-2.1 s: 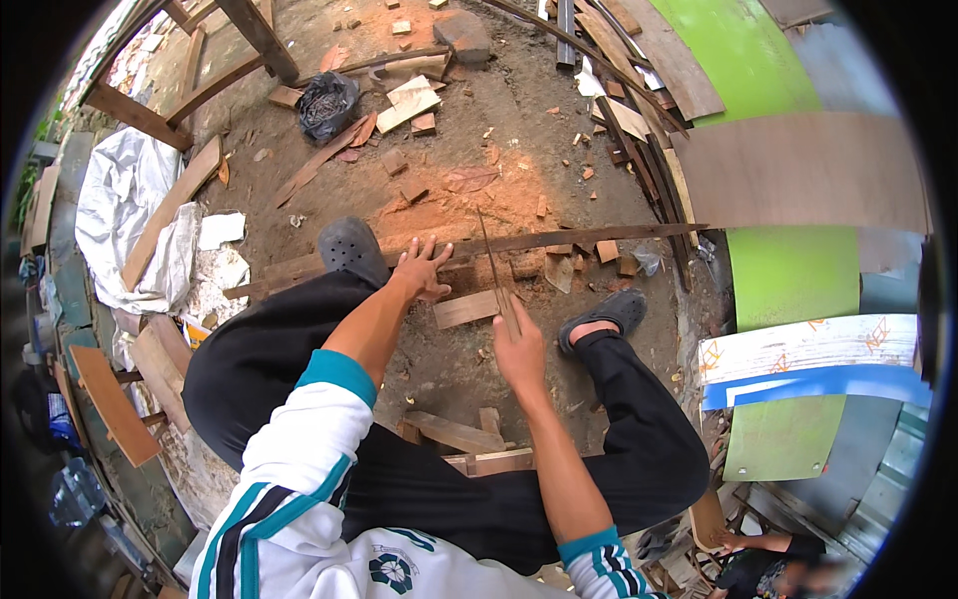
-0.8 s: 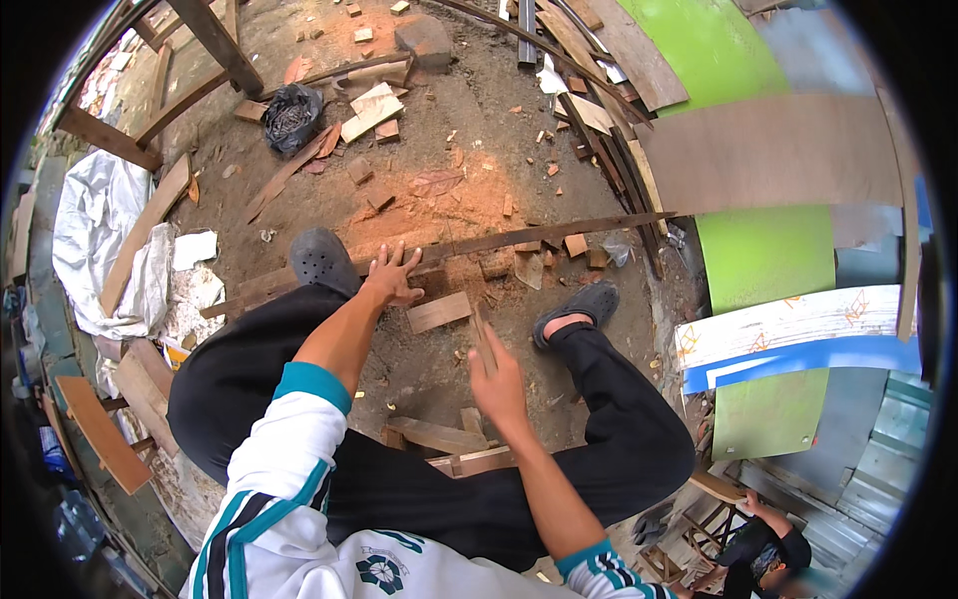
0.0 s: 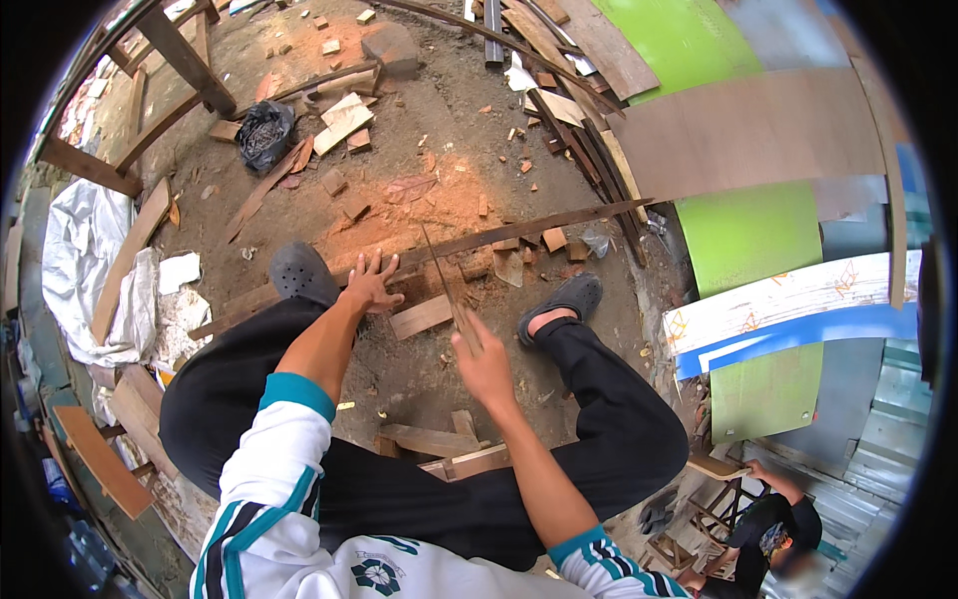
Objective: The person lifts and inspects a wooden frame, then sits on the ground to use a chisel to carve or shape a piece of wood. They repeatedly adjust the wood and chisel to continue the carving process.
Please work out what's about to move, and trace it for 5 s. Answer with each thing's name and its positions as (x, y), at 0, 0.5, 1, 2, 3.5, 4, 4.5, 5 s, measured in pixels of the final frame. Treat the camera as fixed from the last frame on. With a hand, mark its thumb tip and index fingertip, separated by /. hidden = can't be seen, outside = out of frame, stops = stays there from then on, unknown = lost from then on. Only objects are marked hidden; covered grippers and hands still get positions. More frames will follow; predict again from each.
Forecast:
hand saw with wooden handle: (451, 297) (442, 289) (452, 302) (446, 277) (460, 308) (447, 282) (464, 336) (450, 281)
right hand: (457, 335)/(469, 312) (444, 326)/(461, 299) (472, 347)/(476, 324) (461, 312)/(466, 292) (479, 350)/(482, 328) (458, 308)/(463, 289) (472, 371)/(475, 345) (465, 319)/(469, 299)

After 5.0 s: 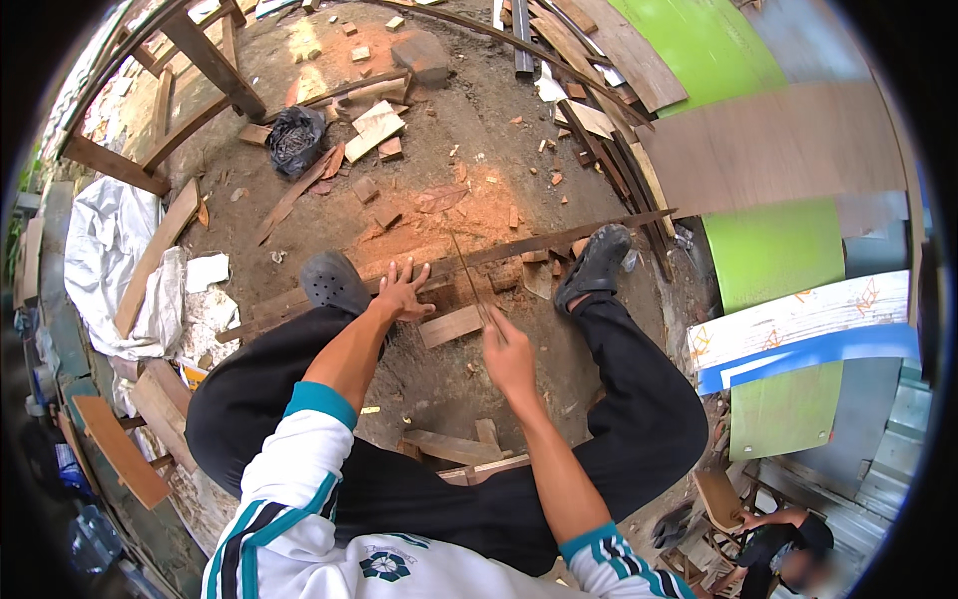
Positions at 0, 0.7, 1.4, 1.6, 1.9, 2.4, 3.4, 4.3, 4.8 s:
hand saw with wooden handle: (477, 295) (485, 311) (488, 333) (471, 307) (471, 281) (488, 355) (472, 287) (494, 356) (488, 325)
right hand: (491, 332)/(495, 313) (501, 352)/(502, 334) (503, 370)/(505, 347) (486, 344)/(489, 326) (489, 323)/(495, 304) (498, 387)/(501, 363) (487, 327)/(491, 308) (507, 389)/(510, 363) (503, 361)/(505, 339)

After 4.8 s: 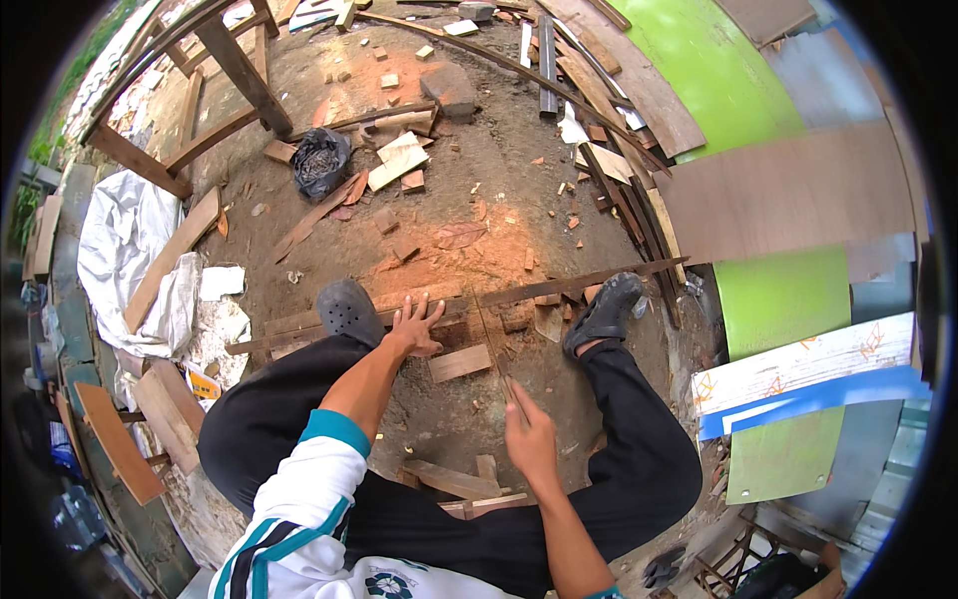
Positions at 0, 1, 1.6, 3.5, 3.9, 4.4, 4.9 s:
hand saw with wooden handle: (498, 367) (488, 334) (489, 339) (501, 403) (498, 390) (493, 344) (487, 346)
right hand: (511, 403)/(514, 381) (483, 370)/(505, 336) (488, 381)/(506, 354) (496, 448)/(500, 453) (499, 427)/(504, 436) (493, 401)/(498, 409) (488, 402)/(495, 412)

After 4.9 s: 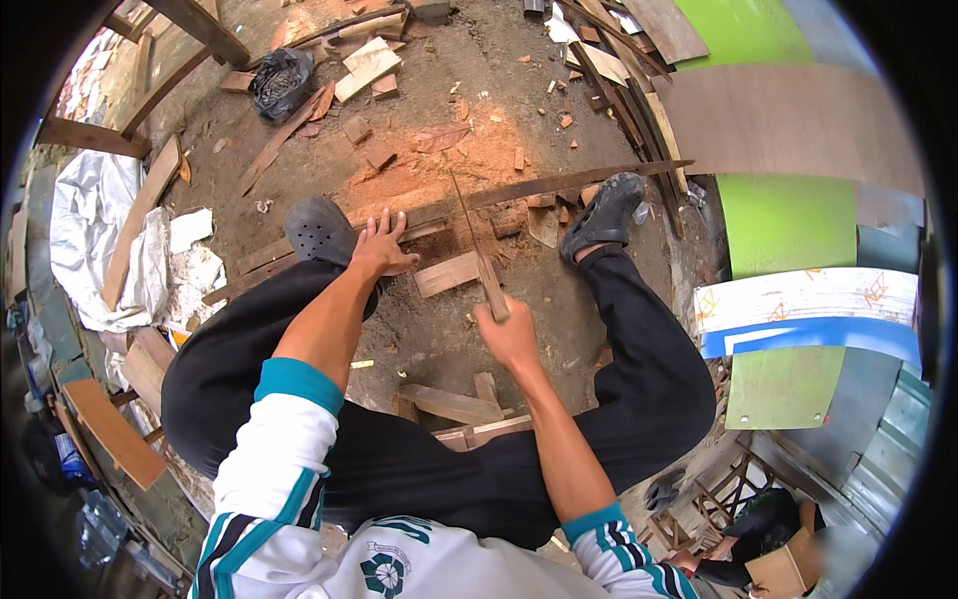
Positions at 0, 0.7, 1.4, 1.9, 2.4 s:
hand saw with wooden handle: (477, 252) (486, 258) (482, 286) (482, 232) (480, 261)
right hand: (483, 315)/(492, 326) (485, 318)/(492, 326) (476, 343)/(480, 345) (474, 302)/(477, 307) (484, 320)/(492, 330)

